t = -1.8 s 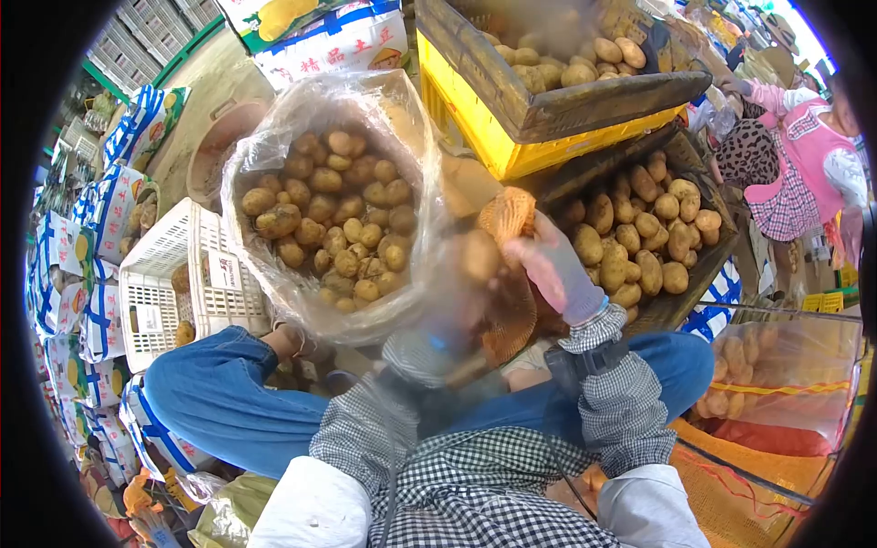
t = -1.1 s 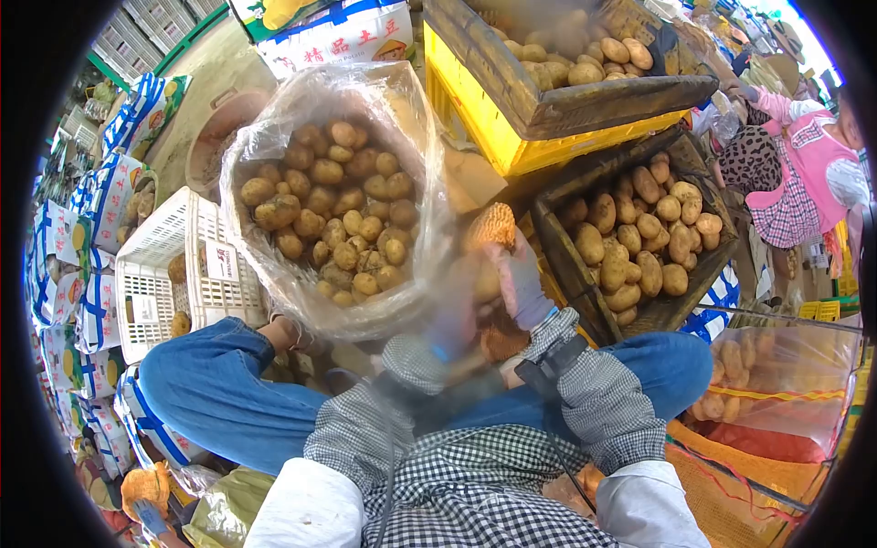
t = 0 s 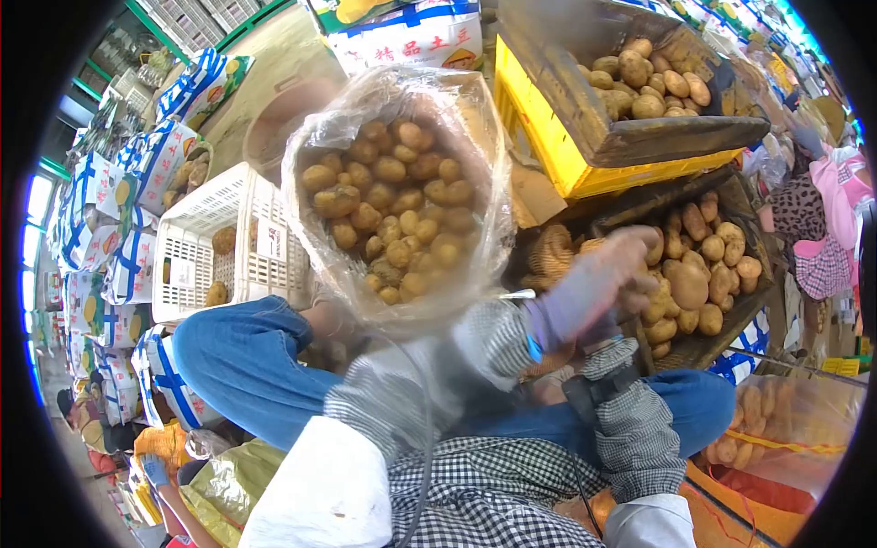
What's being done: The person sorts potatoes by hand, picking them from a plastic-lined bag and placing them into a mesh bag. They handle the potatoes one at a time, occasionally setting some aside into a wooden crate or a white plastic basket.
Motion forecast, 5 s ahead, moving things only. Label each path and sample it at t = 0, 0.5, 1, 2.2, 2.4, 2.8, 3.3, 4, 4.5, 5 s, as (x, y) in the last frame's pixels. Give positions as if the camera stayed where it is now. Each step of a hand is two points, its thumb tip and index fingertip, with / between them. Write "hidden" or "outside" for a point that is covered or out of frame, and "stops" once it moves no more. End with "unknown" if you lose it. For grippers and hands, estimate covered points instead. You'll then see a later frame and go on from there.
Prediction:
orange mesh bag: (555, 260) (553, 262) (567, 251) (541, 279) (558, 276) (562, 273) (562, 289) (551, 270) stops
oval potato: hidden hidden (492, 197) (523, 271) (535, 282) (539, 286) (533, 278) hidden hidden hidden
left hand: (627, 240)/(638, 227) (437, 227)/(437, 220) (477, 173)/(505, 187) (540, 304)/(553, 252) (534, 308)/(549, 256) (544, 320)/(550, 261) (541, 313)/(543, 271) (429, 198)/(432, 187) (421, 263)/(427, 254) (423, 260)/(426, 253)
right hand: (584, 269)/(580, 258) (572, 255)/(572, 246) (562, 242)/(566, 223) (544, 276)/(541, 253) (550, 267)/(553, 243) (552, 268)/(560, 251) (565, 263)/(568, 253) (579, 271)/(577, 249) (570, 263)/(567, 253) (569, 263)/(571, 253)

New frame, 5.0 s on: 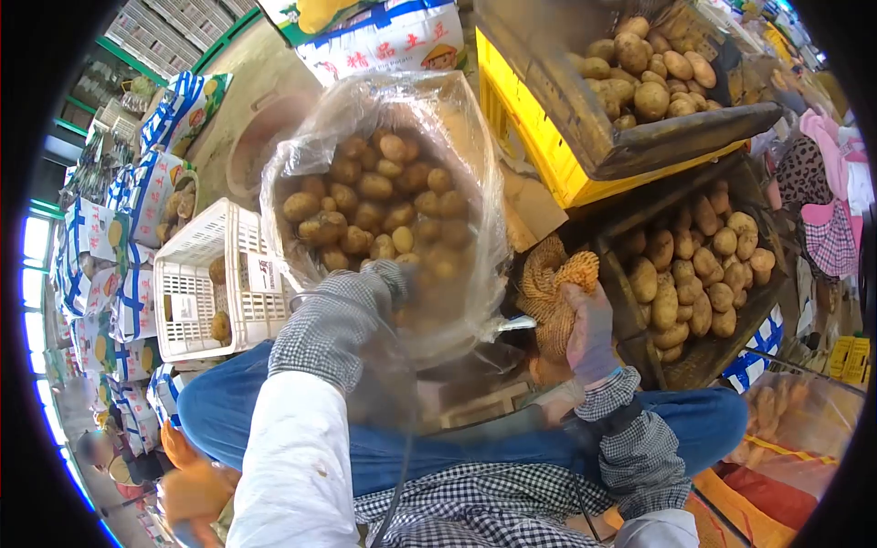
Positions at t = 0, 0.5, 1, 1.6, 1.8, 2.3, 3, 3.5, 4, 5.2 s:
orange mesh bag: (555, 295) (571, 308) (572, 298) (590, 278) (595, 315) (562, 302) (545, 329) (562, 324) (544, 322) (549, 279)
large potato: hidden (477, 243) (531, 306) (545, 337) (501, 313) (513, 316) (148, 463) (277, 409) (277, 409) hidden
left hand: (417, 288)/(420, 278) (454, 226)/(491, 225) (552, 328)/(555, 306) (570, 368)/(575, 330) (511, 330)/(532, 298) (491, 316)/(532, 301) (141, 464)/(135, 426) (251, 415)/(239, 419) (186, 366)/(193, 361) (416, 217)/(414, 209)
right hand: (572, 289)/(574, 276) (572, 297)/(576, 260) (578, 293)/(575, 271) (600, 283)/(605, 257) (608, 302)/(597, 264) (562, 289)/(558, 269) (561, 284)/(547, 273) (580, 292)/(572, 279) (555, 298)/(554, 282) (552, 287)/(559, 277)

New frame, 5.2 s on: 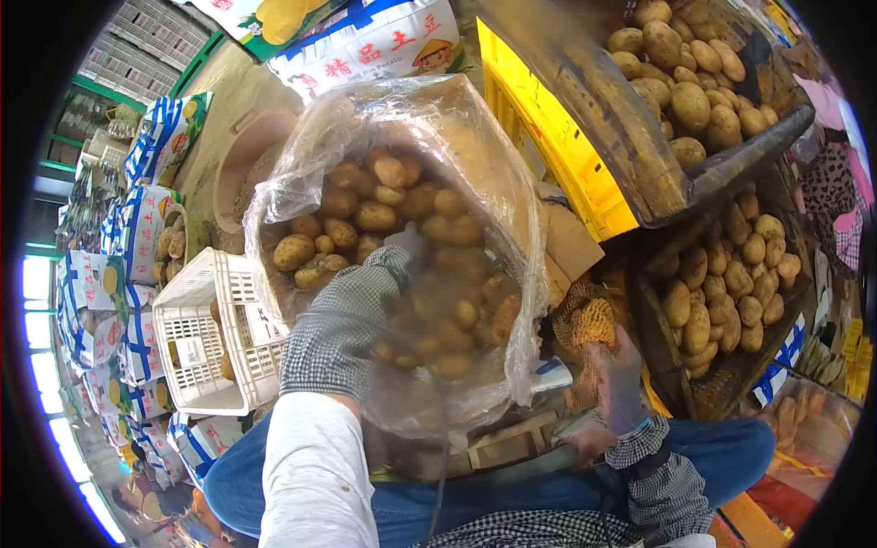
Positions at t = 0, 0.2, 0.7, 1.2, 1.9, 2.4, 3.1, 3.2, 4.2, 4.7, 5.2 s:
orange mesh bag: (586, 333) (595, 335) (599, 354) (595, 391) (613, 404) (601, 382) (578, 344) (577, 345) (607, 358) (565, 423) (575, 412)
oval potato: hidden hidden (534, 316) (498, 332) (512, 367) (553, 238) (693, 106) (693, 106) hidden hidden hidden
long potato: hidden hidden hidden hidden hidden hidden hidden hidden (588, 441) (533, 441) (538, 426)
left hand: (426, 246)/(422, 237) (427, 263)/(414, 241) (584, 393)/(576, 342) (577, 462)/(569, 421) (573, 468)/(565, 416) (586, 379)/(642, 297) (382, 227)/(374, 206) (384, 226)/(374, 204) (605, 450)/(619, 415) (565, 424)/(577, 408) (562, 422)/(558, 391)
right hand: (591, 345)/(596, 328) (616, 335)/(606, 331) (600, 366)/(617, 323) (579, 423)/(580, 383) (615, 398)/(612, 367) (620, 369)/(622, 347) (596, 346)/(595, 334) (591, 349)/(592, 334) (591, 372)/(599, 343) (558, 432)/(566, 405) (578, 420)/(582, 401)

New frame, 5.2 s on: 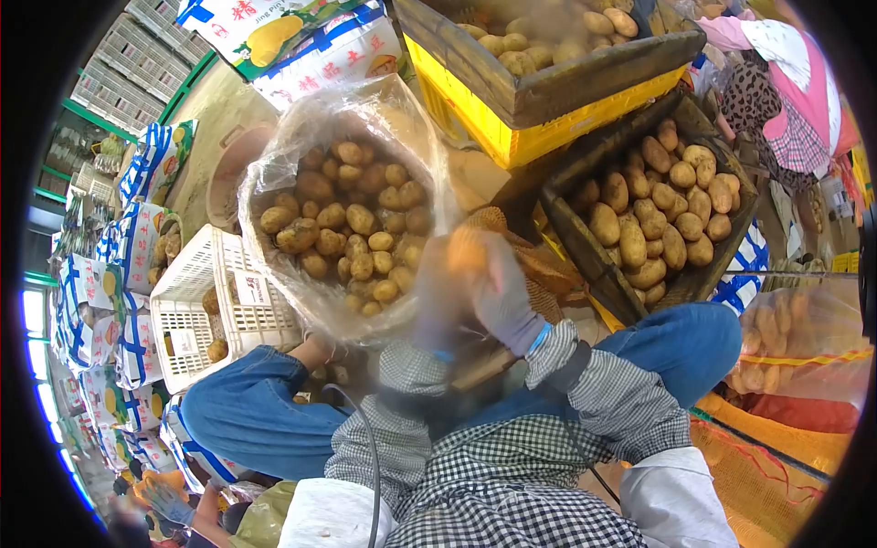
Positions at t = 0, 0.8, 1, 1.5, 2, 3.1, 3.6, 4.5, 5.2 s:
orange mesh bag: (473, 249) (497, 238) (490, 241) (483, 236) (490, 253) (484, 256) (459, 228) (459, 247) (504, 238)
long potato: (449, 274) (463, 262) (456, 258) (452, 271) outside hidden hidden hidden hidden
small blemished potato: hidden hidden hidden hidden hidden (322, 185) (196, 282) hidden hidden
left hand: (464, 259)/(463, 247) (488, 287)/(469, 234) (474, 278)/(450, 220) (473, 281)/(437, 231) outside (332, 186)/(331, 184) (167, 223)/(173, 223) (218, 216)/(215, 207) (352, 216)/(343, 213)
right hand: (478, 258)/(476, 239) (492, 242)/(497, 221) (485, 252)/(485, 223) (480, 249)/(474, 235) (495, 237)/(489, 226) (499, 230)/(483, 226) (432, 218)/(433, 207) (439, 235)/(434, 225) (516, 218)/(512, 205)

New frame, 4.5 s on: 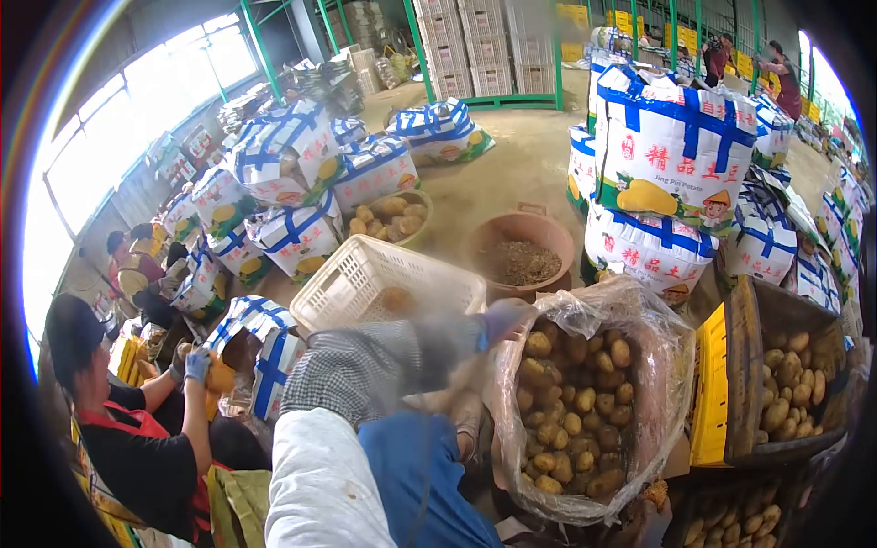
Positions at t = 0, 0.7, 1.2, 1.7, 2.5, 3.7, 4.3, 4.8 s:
orange mesh bag: (644, 507) (668, 522) (665, 509) (661, 518) (654, 527) (667, 518) (661, 520) (651, 512)
round potato: hidden hidden (603, 401) (651, 519) (637, 528) (641, 539) hidden hidden
left hand: (537, 328)/(541, 318) (590, 407)/(583, 394) (604, 407)/(603, 400) (661, 532)/(666, 517) (641, 546)/(651, 519) (642, 547)/(660, 518) (631, 369)/(630, 366) (597, 379)/(602, 371)
right hand: (643, 491)/(644, 482) (683, 516)/(686, 505) (668, 512)/(672, 504) (660, 520)/(675, 509) (659, 528)/(665, 517) (664, 518)/(669, 506) (668, 520)/(666, 511) (655, 517)/(657, 508)

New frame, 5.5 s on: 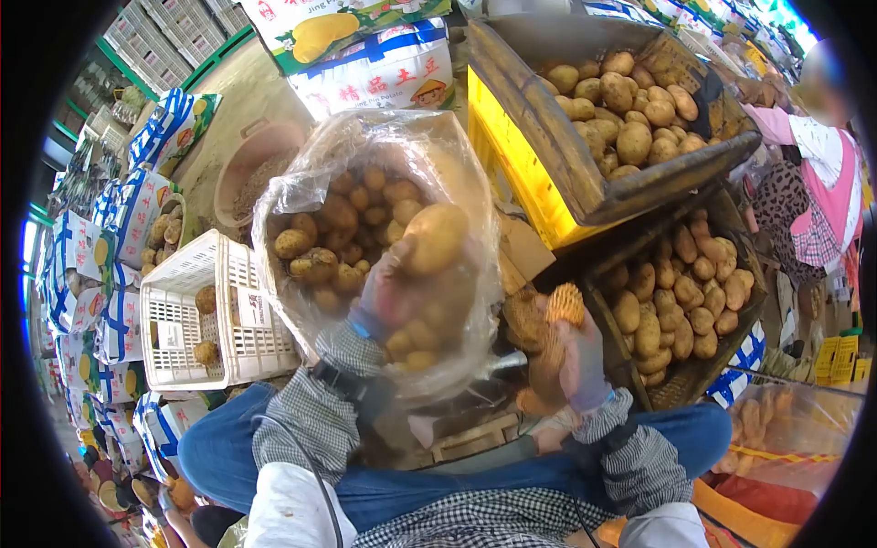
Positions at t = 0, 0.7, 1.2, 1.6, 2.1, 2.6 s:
orange mesh bag: (548, 333) (534, 339) (547, 350) (534, 345) (535, 357) (525, 357)
large oblong potato: (433, 238) (514, 378) (514, 380) (511, 377) (511, 354) (506, 368)
left hand: (408, 238)/(436, 229) (528, 380)/(535, 348) (535, 384)/(521, 346) (523, 358)/(533, 345) (528, 365)/(524, 344) (517, 352)/(518, 335)
right hand: (557, 325)/(556, 299) (529, 350)/(532, 324) (533, 342)/(530, 329) (532, 354)/(533, 328) (512, 376)/(521, 338) (525, 362)/(528, 337)

